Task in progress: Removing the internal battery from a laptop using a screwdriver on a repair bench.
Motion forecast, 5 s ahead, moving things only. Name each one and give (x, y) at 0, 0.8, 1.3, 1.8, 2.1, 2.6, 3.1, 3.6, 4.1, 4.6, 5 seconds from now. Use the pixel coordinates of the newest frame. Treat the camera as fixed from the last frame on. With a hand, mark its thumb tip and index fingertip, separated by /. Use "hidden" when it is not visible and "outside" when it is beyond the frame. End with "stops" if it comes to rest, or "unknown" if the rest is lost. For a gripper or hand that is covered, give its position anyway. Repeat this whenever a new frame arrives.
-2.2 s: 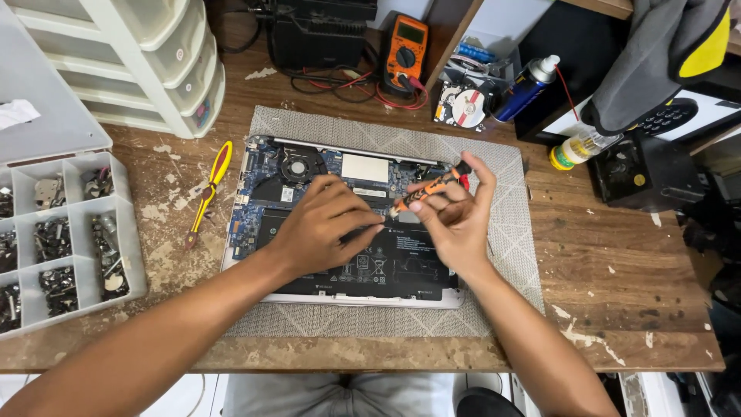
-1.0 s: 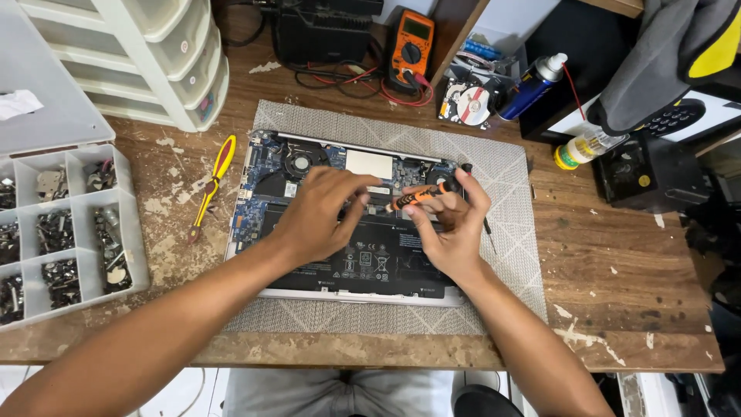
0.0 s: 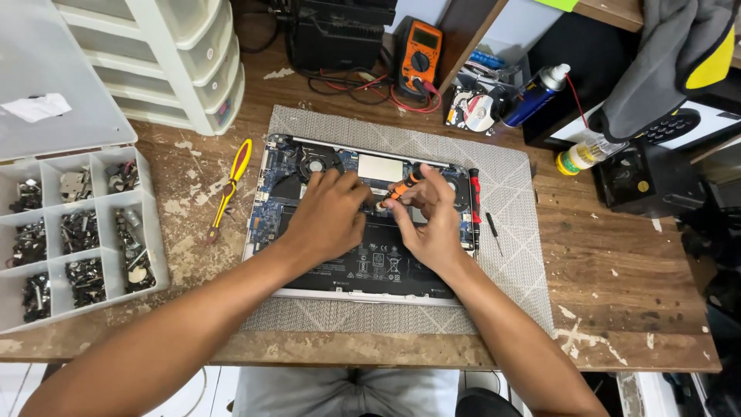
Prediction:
orange and black screwdriver: (401, 189) (383, 192) (389, 182) (389, 190) (394, 193) (397, 189) (399, 193) (399, 189) (397, 194) (400, 189) (399, 188)
right hand: (395, 202)/(430, 164) (379, 206)/(392, 169) (377, 201)/(399, 160) (383, 209)/(403, 169) (384, 213)/(409, 172) (390, 208)/(419, 165) (387, 210)/(417, 169) (391, 208)/(420, 168) (387, 212)/(416, 173) (393, 207)/(425, 167) (395, 206)/(426, 167)

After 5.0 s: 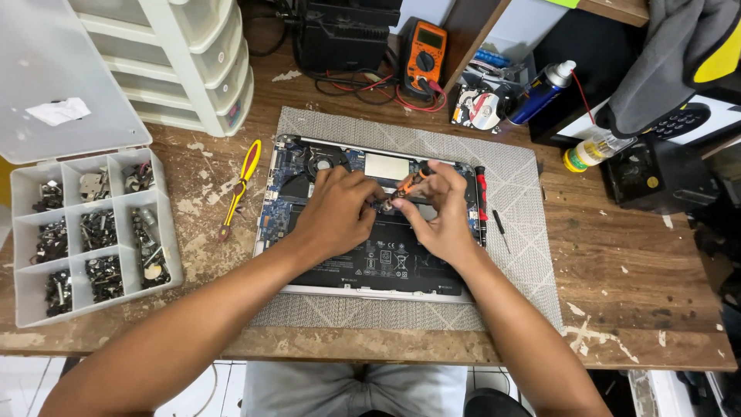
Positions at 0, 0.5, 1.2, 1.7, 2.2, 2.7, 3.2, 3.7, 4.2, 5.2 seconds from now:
left hand: (365, 209)/(380, 200) (364, 208)/(378, 200) (363, 208)/(379, 198) (353, 196)/(374, 163) (351, 190)/(373, 157) (353, 194)/(379, 172) (360, 198)/(384, 191) (363, 200)/(377, 200) stops
right hand: (402, 203)/(432, 163) (404, 203)/(428, 162) (404, 201)/(429, 163) (410, 197)/(439, 159) (400, 198)/(431, 158) (398, 201)/(421, 161) (392, 203)/(417, 160) (393, 208)/(419, 170) stops

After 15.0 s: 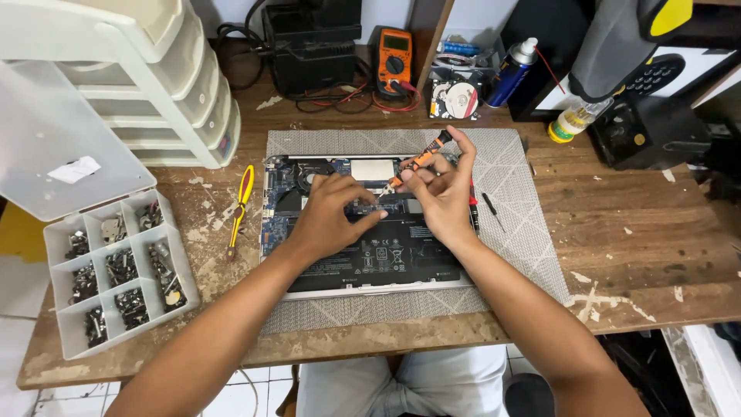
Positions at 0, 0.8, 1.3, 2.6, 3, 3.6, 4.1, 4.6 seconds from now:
orange and black screwdriver: (416, 163) (419, 161) (410, 167) (493, 186) stops
left hand: (379, 215)/(375, 205) (374, 198)/(376, 195) (386, 217)/(380, 166) (379, 209)/(378, 211) (379, 211)/(378, 211) (379, 226)/(379, 214) (379, 283)/(404, 223) (377, 289)/(409, 231)
right hand: (408, 173)/(452, 128) (409, 171)/(454, 127) (400, 180)/(442, 132) (485, 191)/(476, 162) (492, 183)/(485, 166) (446, 209)/(446, 195) (438, 279)/(406, 225) (447, 280)/(416, 223)

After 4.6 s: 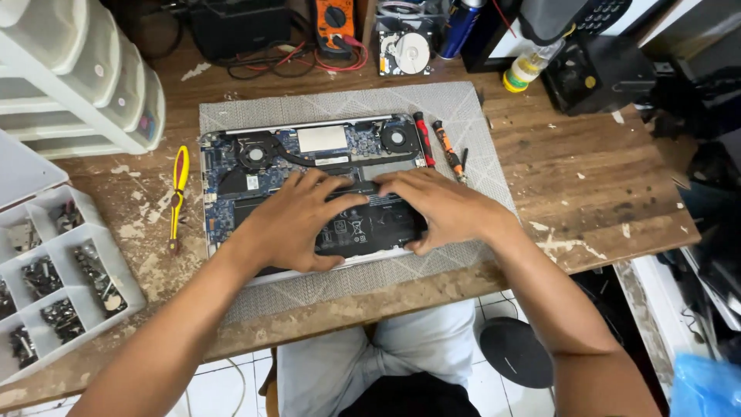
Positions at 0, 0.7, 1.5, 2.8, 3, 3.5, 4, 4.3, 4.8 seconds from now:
black laptop battery: (336, 229) (342, 208) (354, 112) (335, 161) (340, 169) (341, 172) (331, 185) (327, 193) (322, 194)
gray and yellow cloth: (550, 19) (550, 19) (550, 19) (550, 19) (550, 19) (550, 19) (550, 19) (550, 19) outside
left hand: (339, 265)/(367, 201) (325, 260)/(362, 195) (347, 206)/(334, 205) (312, 166)/(322, 196) (310, 169)/(318, 198) (302, 166)/(318, 194) (327, 172)/(336, 187) (320, 175)/(318, 193) (314, 168)/(282, 190)
right hand: (410, 247)/(372, 192) (408, 231)/(409, 201) (445, 176)/(436, 138) (381, 160)/(375, 165) (385, 165)/(374, 163) (388, 161)/(375, 150) (376, 168)/(357, 156) (453, 57)/(441, 63) outside

